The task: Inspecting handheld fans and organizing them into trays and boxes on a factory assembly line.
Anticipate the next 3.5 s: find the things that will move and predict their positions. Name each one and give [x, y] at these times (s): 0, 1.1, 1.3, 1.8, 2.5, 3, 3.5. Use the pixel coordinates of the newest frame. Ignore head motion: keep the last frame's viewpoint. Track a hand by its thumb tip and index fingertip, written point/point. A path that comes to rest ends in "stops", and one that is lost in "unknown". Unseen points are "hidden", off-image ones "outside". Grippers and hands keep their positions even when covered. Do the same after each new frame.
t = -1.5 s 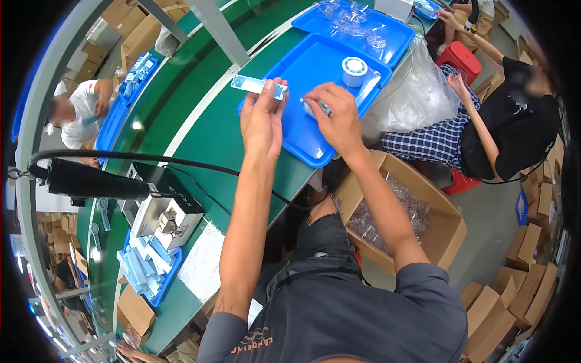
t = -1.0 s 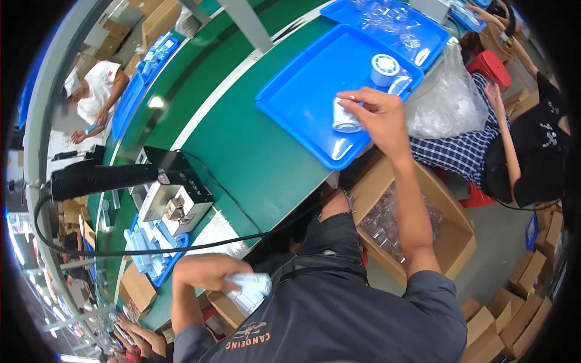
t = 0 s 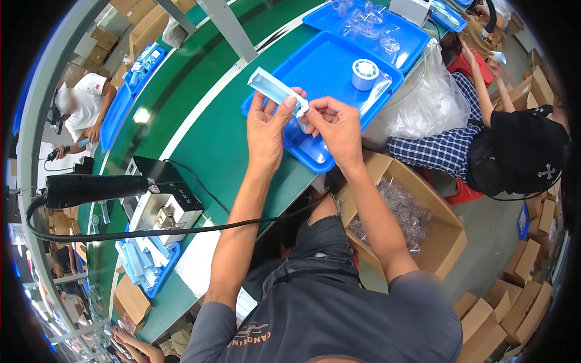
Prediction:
light blue fan handle shell: [277, 91] [336, 90] [340, 92] [346, 99] [334, 83] [299, 106] [284, 103]
round light blue fan motor head: [308, 122] [326, 116] [327, 114] [328, 115] [322, 110] [288, 147] [280, 144]
left hand: [293, 97]/[283, 85] [316, 131]/[316, 93] [329, 131]/[321, 91] [336, 131]/[329, 92] [334, 122]/[319, 95] [287, 157]/[269, 131] [257, 167]/[234, 144]
right hand: [305, 111]/[302, 110] [316, 99]/[328, 84] [319, 102]/[336, 84] [321, 108]/[340, 90] [346, 96]/[343, 89] [295, 140]/[279, 132] [285, 104]/[280, 132]

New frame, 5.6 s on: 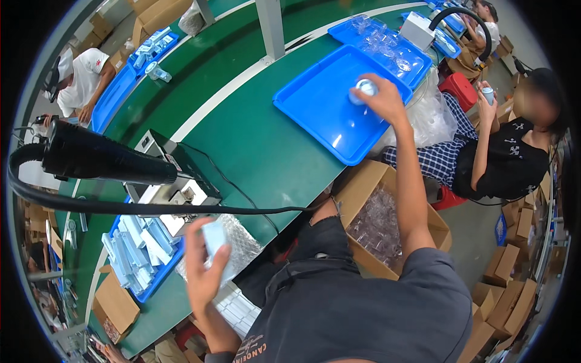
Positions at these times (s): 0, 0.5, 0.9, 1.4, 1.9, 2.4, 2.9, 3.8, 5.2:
round light blue fan motor head: [363, 91] [327, 130] [326, 130] [330, 123] [327, 123] [328, 123] [329, 124] [304, 124] [153, 73]
light blue fan handle shell: [215, 240] [272, 98] [288, 100] [336, 101] [338, 108] [339, 104] [337, 104] [306, 95] [161, 79]
left hand: [223, 243]/[208, 224] [283, 87]/[279, 88] [310, 87]/[299, 88] [351, 130]/[332, 101] [343, 136]/[336, 105] [343, 135]/[337, 103] [344, 135]/[337, 105] [336, 126]/[319, 103] [127, 263]/[117, 262]
right hand: [353, 91]/[361, 81] [326, 115]/[324, 110] [327, 119]/[328, 114] [344, 107]/[343, 90] [347, 116]/[347, 96] [346, 115]/[345, 93] [344, 115]/[343, 94] [343, 115]/[343, 118] [184, 56]/[189, 61]

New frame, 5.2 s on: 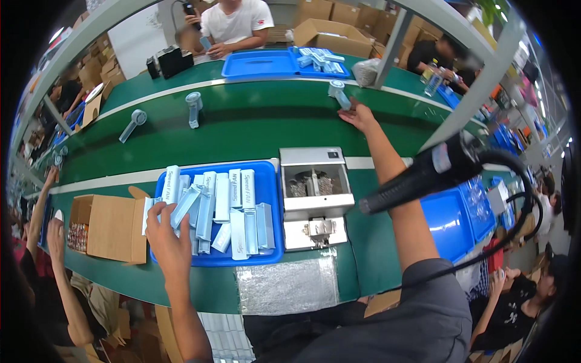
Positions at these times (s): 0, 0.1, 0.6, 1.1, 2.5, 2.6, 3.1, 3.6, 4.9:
light blue fan handle shell: [184, 207] [190, 205] [221, 208] hidden hidden hidden hidden hidden hidden
left hand: [183, 218]/[172, 207] [190, 217]/[179, 207] [231, 209]/[220, 202] [221, 316]/[253, 295] [358, 345]/[333, 344] [344, 326]/[331, 330] outside/[316, 359] [266, 351]/[258, 344] [275, 351]/[282, 347]
right hand: [350, 97]/[347, 103] [359, 111]/[360, 113] [368, 158]/[365, 156] [364, 159]/[363, 158] [441, 237]/[432, 232] [403, 328]/[386, 330] [332, 316]/[334, 306] [279, 343]/[283, 336] [282, 323]/[286, 320]

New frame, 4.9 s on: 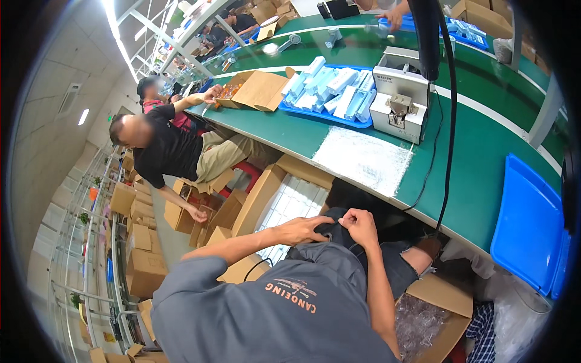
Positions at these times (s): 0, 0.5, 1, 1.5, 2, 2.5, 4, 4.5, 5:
small red and tan snack packet: hidden hidden [314, 219] [380, 231] [381, 236] [383, 232] [374, 229] [374, 223] [370, 212]
left hand: [314, 241]/[322, 241] [323, 237]/[320, 232] [304, 207]/[306, 208] [377, 221]/[379, 222] [383, 231]/[379, 231] [379, 219]/[379, 225] [372, 227]/[379, 215] [371, 213]/[374, 211] [364, 197]/[369, 197]
right hand: [341, 220]/[346, 222] [339, 221]/[343, 221] [349, 211]/[346, 214] [393, 233]/[393, 232] [385, 235]/[378, 239] [382, 233]/[385, 222] [379, 237]/[382, 228] [376, 234]/[380, 224] [367, 231]/[372, 225]

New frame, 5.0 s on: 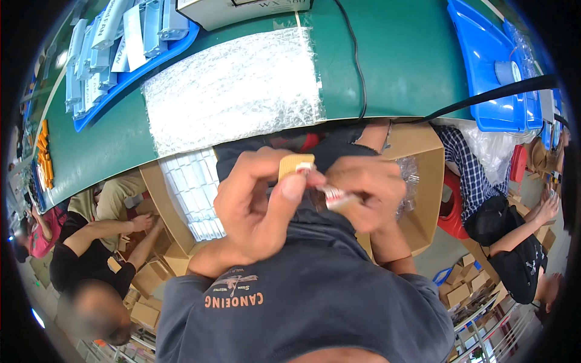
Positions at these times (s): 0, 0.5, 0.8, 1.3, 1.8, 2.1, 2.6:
small red and tan snack packet: [314, 181] [361, 346] [372, 340] [386, 296] [392, 263] [355, 175] [489, 138]
left hand: [295, 178]/[299, 165] outside outside outside [345, 272]/[304, 252] [331, 171]/[333, 168] [240, 113]/[236, 108]
right hand: [324, 197]/[328, 189] [345, 306]/[370, 320] [350, 311]/[380, 327] [384, 332]/[399, 342] [356, 235]/[368, 221] [362, 183]/[354, 176] [498, 152]/[497, 137]

